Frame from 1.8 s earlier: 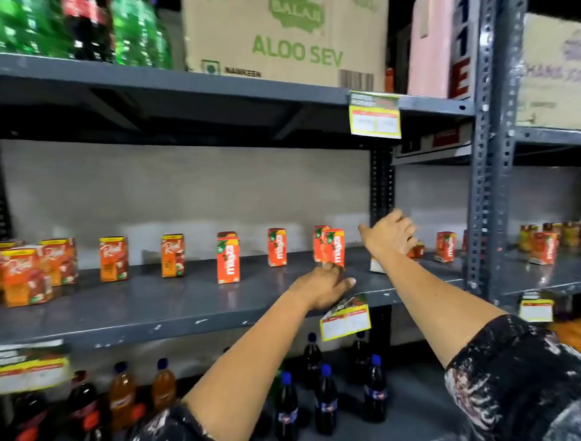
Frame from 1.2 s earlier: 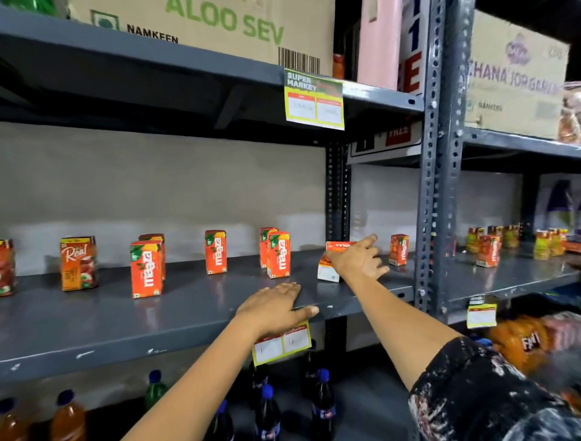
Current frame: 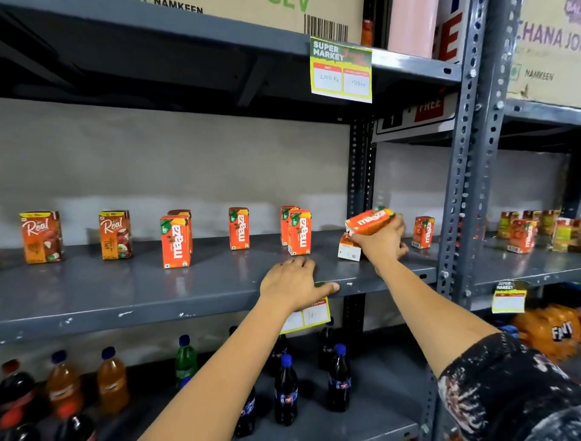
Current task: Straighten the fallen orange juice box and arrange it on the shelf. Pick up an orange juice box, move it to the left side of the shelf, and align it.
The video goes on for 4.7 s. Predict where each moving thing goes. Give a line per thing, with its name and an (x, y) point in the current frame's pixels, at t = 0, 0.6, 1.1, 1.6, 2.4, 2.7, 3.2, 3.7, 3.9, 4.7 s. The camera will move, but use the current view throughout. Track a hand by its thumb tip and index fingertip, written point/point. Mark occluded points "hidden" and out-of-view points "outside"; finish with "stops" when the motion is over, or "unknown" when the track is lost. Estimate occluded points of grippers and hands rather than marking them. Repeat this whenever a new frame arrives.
orange Maaza juice box: (369, 221) (333, 215) (246, 231) (245, 237) stops
orange Real juice box: hidden (378, 246) (378, 246) (378, 246) (373, 247) (375, 238) (364, 219) (328, 217) (261, 215) (88, 249)
left hand: (336, 283)/(311, 262) (333, 262)/(314, 254) (248, 254)/(245, 248) (246, 260)/(236, 253) (253, 265)/(232, 262) (253, 265)/(233, 261) (252, 266)/(232, 265) (249, 268)/(228, 262) (198, 278)/(179, 283) (89, 331)/(69, 279)
right hand: (349, 233)/(396, 214) (329, 245)/(352, 190) (260, 258)/(256, 201) (253, 256)/(255, 256) (363, 245)/(371, 251) (368, 238)/(372, 238) (377, 220)/(364, 221) (341, 216)/(328, 218) (273, 215)/(261, 217) (98, 249)/(107, 248)

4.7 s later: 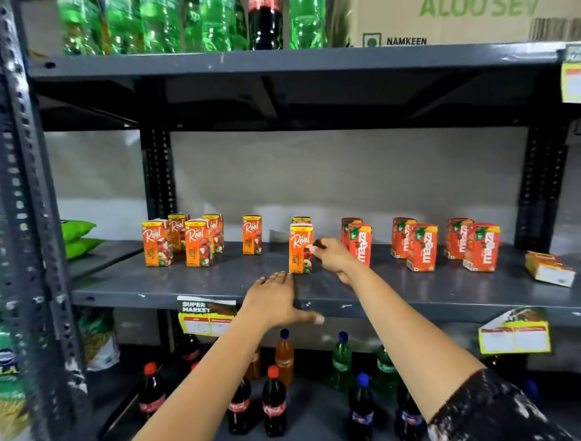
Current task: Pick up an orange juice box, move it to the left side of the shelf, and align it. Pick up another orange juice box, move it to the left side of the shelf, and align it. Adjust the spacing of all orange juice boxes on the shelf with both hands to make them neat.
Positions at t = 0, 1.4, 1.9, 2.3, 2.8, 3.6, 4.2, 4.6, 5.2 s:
orange Real juice box: (549, 268) (545, 264) (568, 234) (565, 233) (349, 215) (246, 245) (250, 243) stops
left hand: (322, 315)/(292, 270) (480, 290)/(438, 280) (480, 289)/(439, 280) (481, 288)/(442, 284) (321, 284)/(303, 280) (226, 276)/(219, 276) (177, 260)/(143, 254) (173, 256)/(145, 248) (263, 259)/(237, 255)
right hand: (312, 249)/(311, 248) (530, 270)/(541, 268) (580, 240)/(558, 236) outside/(553, 235) (357, 218)/(351, 220) (251, 259)/(261, 245) (189, 261)/(219, 239) (201, 267)/(227, 242) (286, 263)/(314, 244)

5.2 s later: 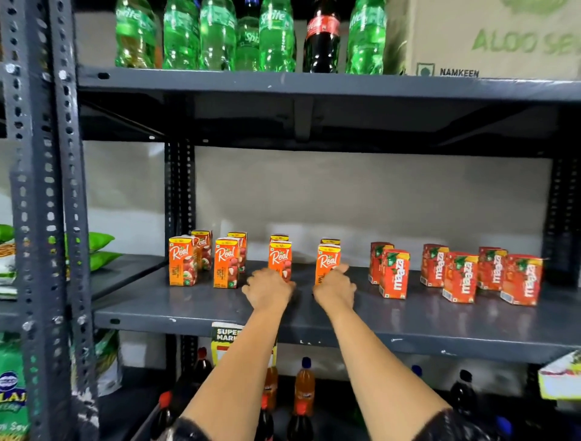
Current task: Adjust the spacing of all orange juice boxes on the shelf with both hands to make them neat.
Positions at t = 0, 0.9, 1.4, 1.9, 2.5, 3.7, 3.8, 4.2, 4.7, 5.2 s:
orange Maaza juice box: (521, 279) (521, 279) (521, 279) (521, 279) (521, 279) (521, 279) (521, 279) (520, 277) (531, 277) (541, 283)
left hand: (293, 283)/(264, 276) (289, 285)/(263, 280) (408, 308)/(374, 294) (387, 294)/(373, 290) (388, 293)/(373, 285) (390, 295)/(372, 292) (392, 297)/(371, 294) (400, 302)/(375, 298) (396, 302)/(383, 305) (316, 297)/(303, 296)
right hand: (318, 288)/(347, 268) (318, 289)/(355, 266) (446, 289)/(490, 280) (453, 294)/(490, 274) (446, 297)/(479, 273) (449, 295)/(483, 274) (480, 289)/(524, 272) (507, 297)/(565, 272) (509, 301)/(568, 283) (355, 300)/(355, 297)

